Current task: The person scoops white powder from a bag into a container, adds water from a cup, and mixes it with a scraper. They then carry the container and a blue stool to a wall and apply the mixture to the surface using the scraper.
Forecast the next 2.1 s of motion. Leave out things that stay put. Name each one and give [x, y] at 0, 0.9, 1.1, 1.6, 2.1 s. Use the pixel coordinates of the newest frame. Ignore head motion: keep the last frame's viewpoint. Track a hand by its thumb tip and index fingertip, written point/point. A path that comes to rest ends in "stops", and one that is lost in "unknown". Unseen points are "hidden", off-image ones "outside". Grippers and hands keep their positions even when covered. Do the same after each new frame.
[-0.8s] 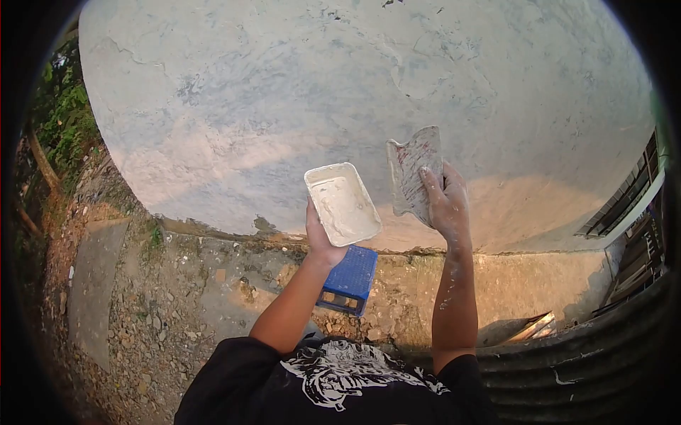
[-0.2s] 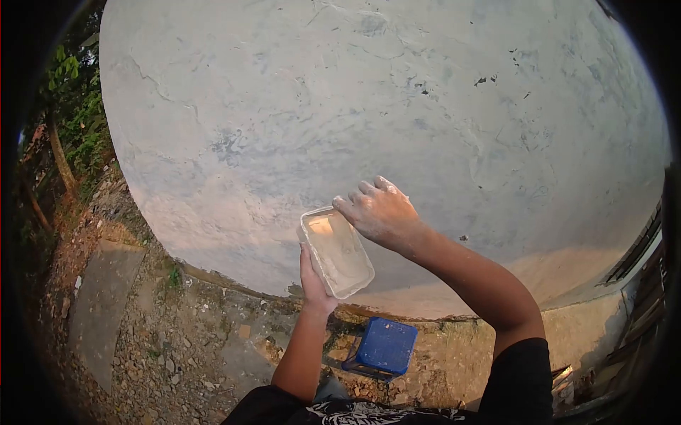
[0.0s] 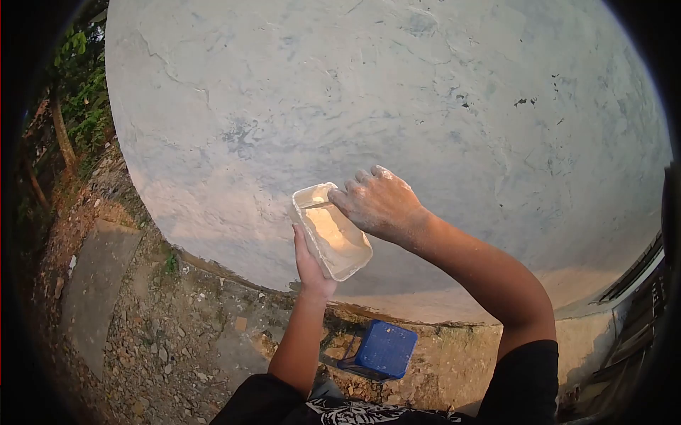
white rectangular plastic container: [332, 232] [282, 188] [284, 188] [375, 172] [439, 186]
flat plaster-covered scraper: [328, 203] [270, 175] [286, 152] [382, 149] [455, 164]
left hand: [296, 227]/[320, 212] [251, 193]/[278, 170] [256, 185]/[283, 162] [349, 165]/[377, 150] [413, 169]/[437, 165]
right hand: [350, 210]/[349, 199] [284, 182]/[292, 176] [300, 160]/[309, 155] [393, 159]/[399, 156] [462, 170]/[467, 172]

